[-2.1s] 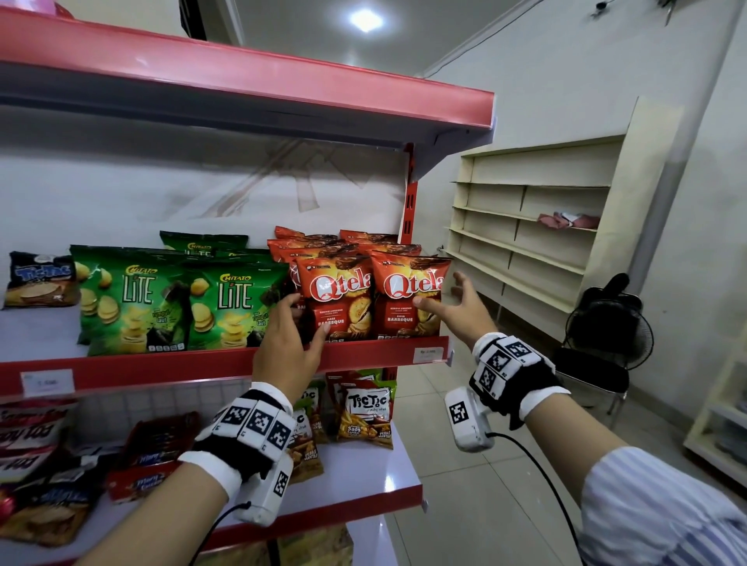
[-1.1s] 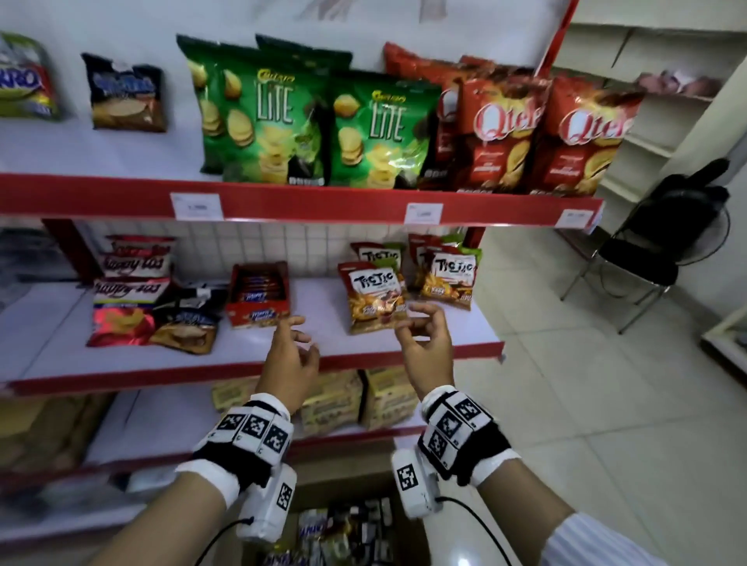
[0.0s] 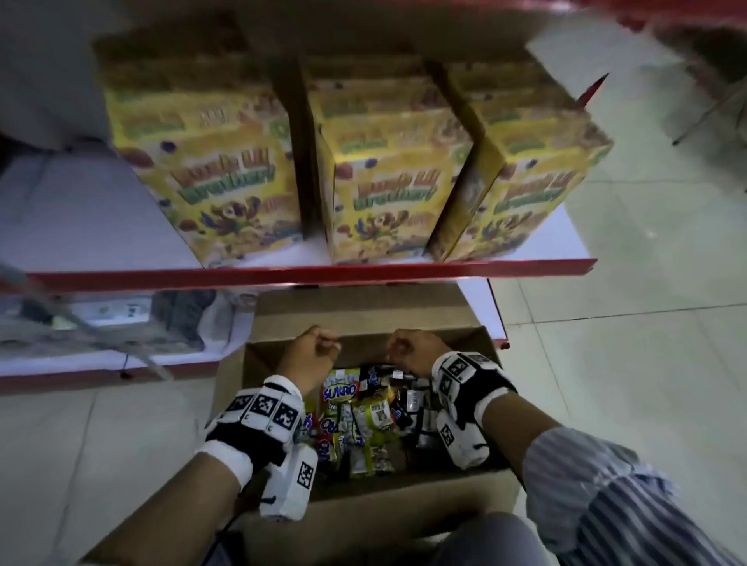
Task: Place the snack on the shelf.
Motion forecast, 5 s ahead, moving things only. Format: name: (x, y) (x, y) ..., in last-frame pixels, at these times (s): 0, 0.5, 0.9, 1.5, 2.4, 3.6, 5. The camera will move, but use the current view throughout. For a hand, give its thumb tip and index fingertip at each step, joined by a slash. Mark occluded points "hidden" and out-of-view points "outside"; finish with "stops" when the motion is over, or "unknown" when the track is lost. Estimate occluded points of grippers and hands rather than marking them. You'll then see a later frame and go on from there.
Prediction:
yellow Sukro snack packet: (375, 417) (375, 417) (369, 402) (366, 373) (325, 362) (333, 365) (293, 354)
black and orange TicTac packet: hidden hidden hidden (378, 415) (374, 390) (374, 361) (325, 345)
left hand: (336, 348)/(336, 342) (341, 355)/(340, 348) (334, 359)/(331, 368) (359, 360)/(363, 344) (322, 359)/(315, 339) (332, 345)/(345, 335) (324, 352)/(313, 331)
right hand: (388, 357)/(387, 353) (366, 402)/(366, 386) (371, 398)/(372, 387) (386, 369)/(391, 339) (394, 388)/(394, 384) (380, 374)/(393, 344) (393, 361)/(388, 342)

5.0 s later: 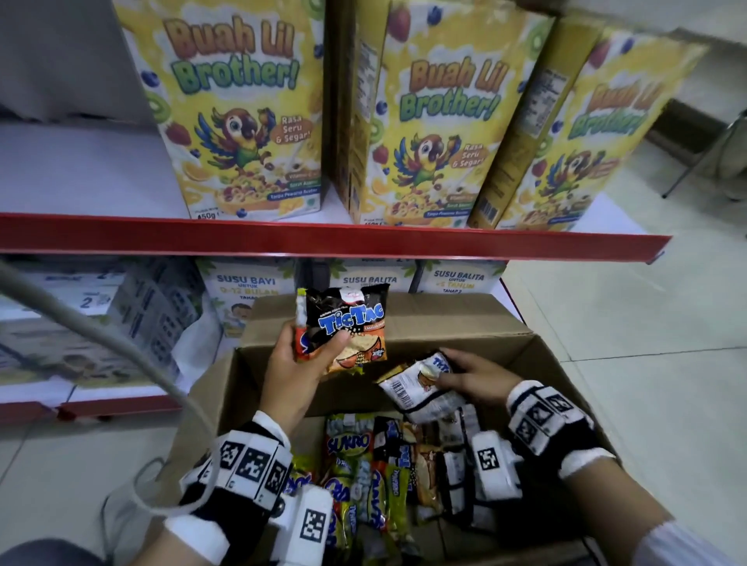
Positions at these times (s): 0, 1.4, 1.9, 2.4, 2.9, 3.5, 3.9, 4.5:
yellow Sukro snack packet: (303, 333) (346, 255) (360, 24) hidden hidden hidden hidden hidden
black and orange TicTac packet: (348, 327) (368, 229) outside hidden hidden hidden hidden hidden
black and orange TicTac packet: (421, 386) (432, 244) outside hidden hidden hidden hidden hidden
left hand: (346, 337)/(329, 318) (404, 261)/(393, 233) outside unknown
right hand: (431, 376)/(421, 354) (454, 254)/(464, 213) (554, 9)/outside unknown

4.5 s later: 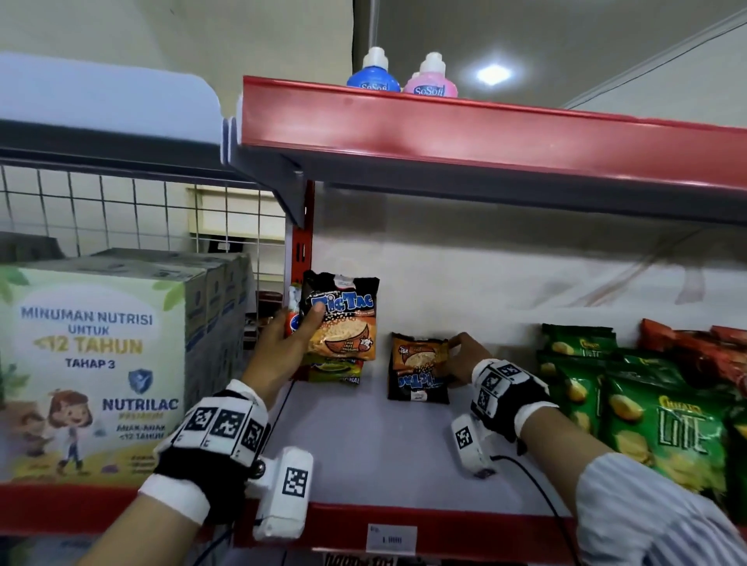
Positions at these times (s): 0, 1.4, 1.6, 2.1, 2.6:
yellow Sukro snack packet: (294, 315) (346, 335) (347, 333) (335, 368) (339, 369)
black and orange TicTac packet: (341, 315) (406, 373) stops
left hand: (323, 300)/(322, 299) (332, 311)/(341, 310) (318, 327)/(316, 325) (306, 347)/(310, 341) (323, 355)/(329, 350)
right hand: (434, 375)/(445, 350) (350, 329)/(350, 305) (351, 323)/(356, 305) (340, 359)/(353, 328) (357, 318)/(357, 301)

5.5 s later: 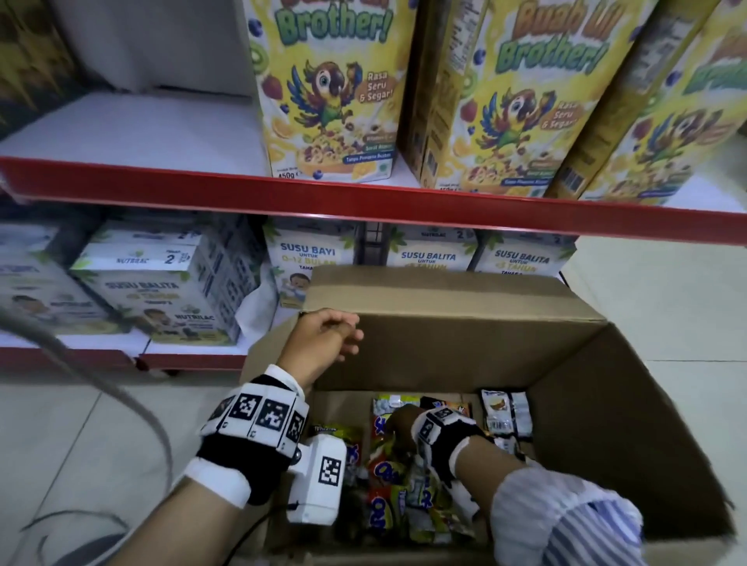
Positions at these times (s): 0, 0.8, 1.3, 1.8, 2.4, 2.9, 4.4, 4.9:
yellow Sukro snack packet: (386, 461) (395, 316) (373, 312) (347, 308) (354, 301) (329, 304) (403, 169) hidden
yellow Sukro snack packet: (382, 511) (382, 511) (382, 511) (383, 419) (410, 326) (380, 323) (475, 120) hidden
yellow Sukro snack packet: (427, 499) (427, 499) (427, 499) (427, 499) (427, 499) (423, 473) (594, 101) hidden
left hand: (349, 321)/(360, 320) (393, 315)/(381, 300) (371, 308)/(356, 293) (342, 302)/(332, 286) (404, 324)/(366, 287) (369, 321)/(343, 289) (507, 175)/(432, 138) unknown
right hand: (396, 436)/(394, 425) (429, 357)/(423, 336) (387, 472)/(378, 437) (397, 415)/(389, 409) (422, 331)/(417, 317) (428, 448)/(422, 421) (566, 152)/(593, 114) unknown

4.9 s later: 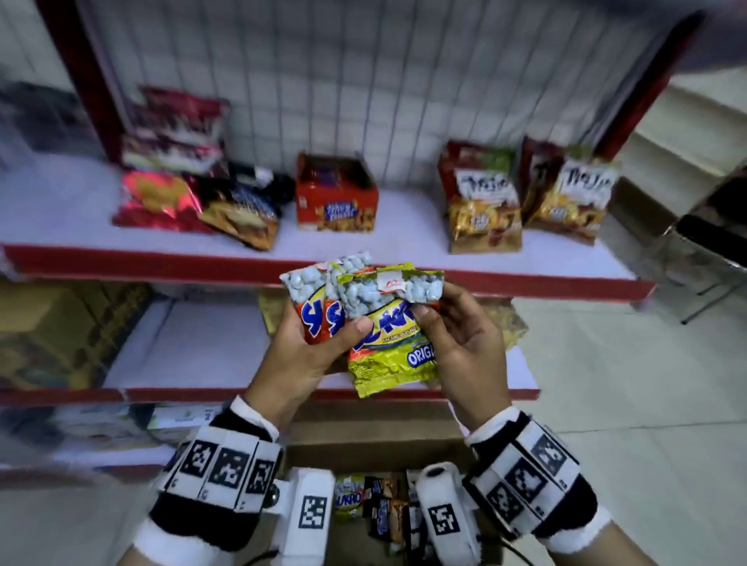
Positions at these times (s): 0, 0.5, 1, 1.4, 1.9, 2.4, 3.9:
yellow Sukro snack packet: (310, 300) hidden hidden hidden outside outside outside
yellow Sukro snack packet: (338, 298) hidden hidden hidden outside outside hidden
yellow Sukro snack packet: (391, 328) hidden hidden hidden outside outside hidden

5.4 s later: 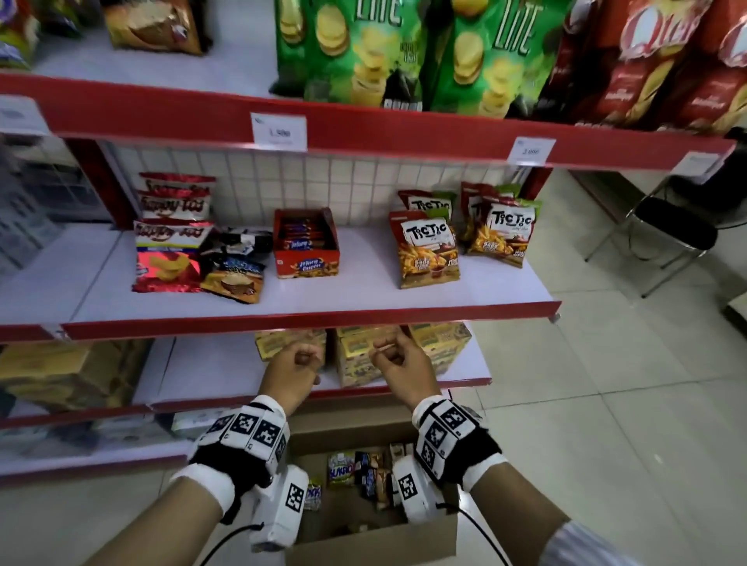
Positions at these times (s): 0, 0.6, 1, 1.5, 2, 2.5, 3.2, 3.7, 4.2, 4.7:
yellow Sukro snack packet: hidden (358, 518) (358, 518) (352, 492) (346, 468) (332, 453) (321, 443) (319, 438) (303, 437) (309, 434)
black and orange TicTac packet: (369, 460) (369, 460) (369, 460) (369, 460) (368, 461) (368, 463) (367, 444) (336, 433) (322, 428) (326, 426)
black and orange TicTac packet: (376, 485) (376, 485) (376, 485) (376, 485) (376, 485) (376, 485) (376, 485) (376, 485) (367, 474) (360, 462)
left hand: (313, 357)/(319, 354) (335, 415)/(337, 411) (337, 431)/(339, 428) (332, 439)/(333, 438) (343, 456)/(343, 444) (331, 438)/(329, 435) (318, 426)/(320, 419) (332, 441)/(324, 421) (320, 438)/(313, 417) (321, 436)/(318, 419)
right hand: (371, 351)/(374, 347) (372, 432)/(367, 430) (359, 482)/(357, 478) unknown

